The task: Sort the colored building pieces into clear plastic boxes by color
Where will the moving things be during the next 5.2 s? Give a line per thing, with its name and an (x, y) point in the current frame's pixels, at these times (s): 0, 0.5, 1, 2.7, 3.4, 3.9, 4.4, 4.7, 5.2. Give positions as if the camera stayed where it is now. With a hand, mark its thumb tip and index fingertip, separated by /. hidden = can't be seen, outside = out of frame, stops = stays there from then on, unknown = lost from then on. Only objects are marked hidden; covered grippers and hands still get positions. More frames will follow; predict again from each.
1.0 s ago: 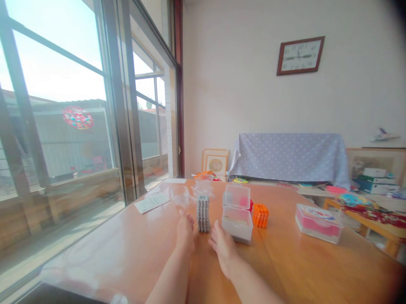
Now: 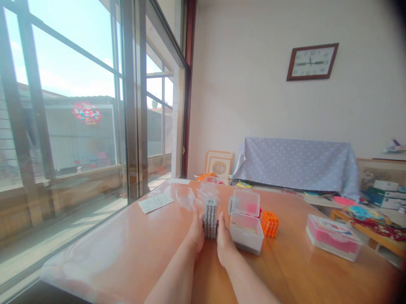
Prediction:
clear plastic box with hinged lid: (246, 226) (246, 226) (246, 226) (246, 226) (243, 224) (241, 229) (239, 232) (237, 232) (240, 234)
left hand: (198, 208)/(213, 207) (201, 214)/(216, 213) (201, 217)/(215, 215) (200, 212)/(208, 204) (192, 215)/(200, 209) (197, 215)/(207, 215) (199, 215)/(210, 215) (201, 216)/(212, 215) (203, 216)/(213, 215)

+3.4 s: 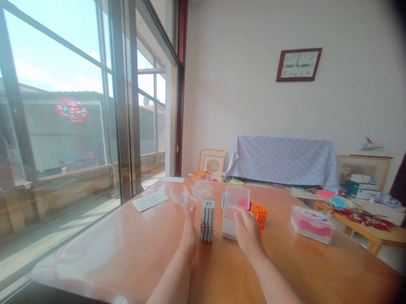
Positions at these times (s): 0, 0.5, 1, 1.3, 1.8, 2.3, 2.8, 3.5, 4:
clear plastic box with hinged lid: (234, 217) (233, 222) (230, 224) (229, 224) (231, 227) stops
left hand: (186, 210)/(194, 205) (191, 211)/(201, 210) (193, 210)/(203, 210) (195, 211)/(205, 210) (196, 211)/(206, 210) (199, 210)/(206, 209) (195, 210)/(201, 212) (213, 199)/(209, 192) (213, 209)/(217, 196)
right hand: (236, 213)/(232, 209) (239, 234)/(232, 230) (235, 238)/(228, 234) (235, 239)/(227, 235) (250, 218)/(246, 215) (249, 219)/(248, 224) (252, 216)/(249, 219) (250, 217)/(245, 222) (249, 217)/(244, 222)

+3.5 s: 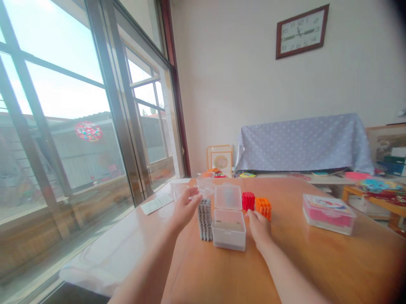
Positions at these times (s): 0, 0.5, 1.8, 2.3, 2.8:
gray waffle building piece: (204, 202) (205, 201) hidden hidden (237, 224)
left hand: (202, 197)/(199, 191) (204, 208)/(209, 194) (236, 230)/(237, 221) unknown

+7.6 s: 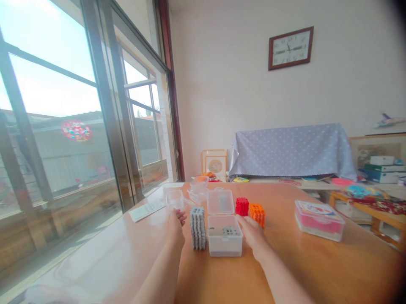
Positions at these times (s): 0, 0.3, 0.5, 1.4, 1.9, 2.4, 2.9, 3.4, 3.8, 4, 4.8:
gray waffle building piece: (197, 211) (197, 211) (197, 211) (197, 211) (196, 211) (207, 207) (222, 225) (223, 231) (221, 233) (220, 232) (217, 230)
left hand: (176, 210)/(180, 211) (187, 212)/(196, 215) (190, 210)/(200, 214) (183, 211)/(196, 216) stops
right hand: (238, 216)/(239, 226) (236, 221)/(236, 228) (236, 221)/(237, 230) (195, 211)/(192, 201) (195, 218)/(191, 207) (210, 214)/(204, 207) (229, 230)/(220, 224) (232, 233)/(225, 228) (224, 227)/(219, 228) (220, 232)/(217, 234) (194, 218)/(195, 204)

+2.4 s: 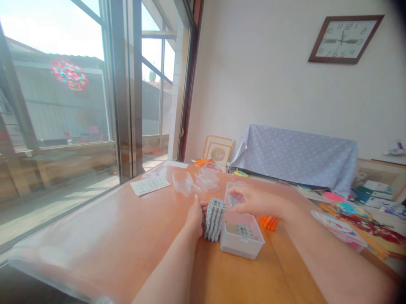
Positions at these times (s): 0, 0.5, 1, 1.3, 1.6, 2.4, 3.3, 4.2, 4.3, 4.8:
gray waffle building piece: (233, 200) (243, 222) (243, 228) (244, 231) (245, 231) (247, 230) (247, 230) hidden hidden hidden
gray waffle building piece: (216, 203) (216, 203) (216, 203) (216, 203) (216, 203) (218, 202) (242, 214) (244, 226) stops
right hand: (238, 210)/(229, 200) (252, 230)/(240, 220) (253, 233)/(243, 224) (247, 224)/(238, 224) (242, 229)/(237, 231) (219, 210)/(217, 194) (246, 222)/(241, 209) (249, 222)/(245, 225) (250, 222)/(249, 228) (242, 215)/(239, 217)

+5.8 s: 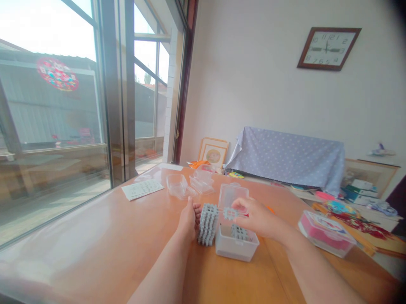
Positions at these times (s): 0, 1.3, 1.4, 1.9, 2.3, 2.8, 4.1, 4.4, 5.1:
gray waffle building piece: (230, 213) (238, 227) (238, 227) (240, 233) (240, 233) hidden hidden hidden hidden
gray waffle building piece: (210, 209) (210, 209) (210, 209) (210, 209) (211, 208) (239, 223) (241, 231) stops
right hand: (239, 220)/(234, 211) (246, 226)/(238, 224) (246, 227)/(239, 225) (220, 214)/(215, 201) (212, 216)/(207, 205) (245, 229)/(238, 220) (244, 245)/(241, 240) (245, 248)/(241, 250) (215, 219)/(211, 201)

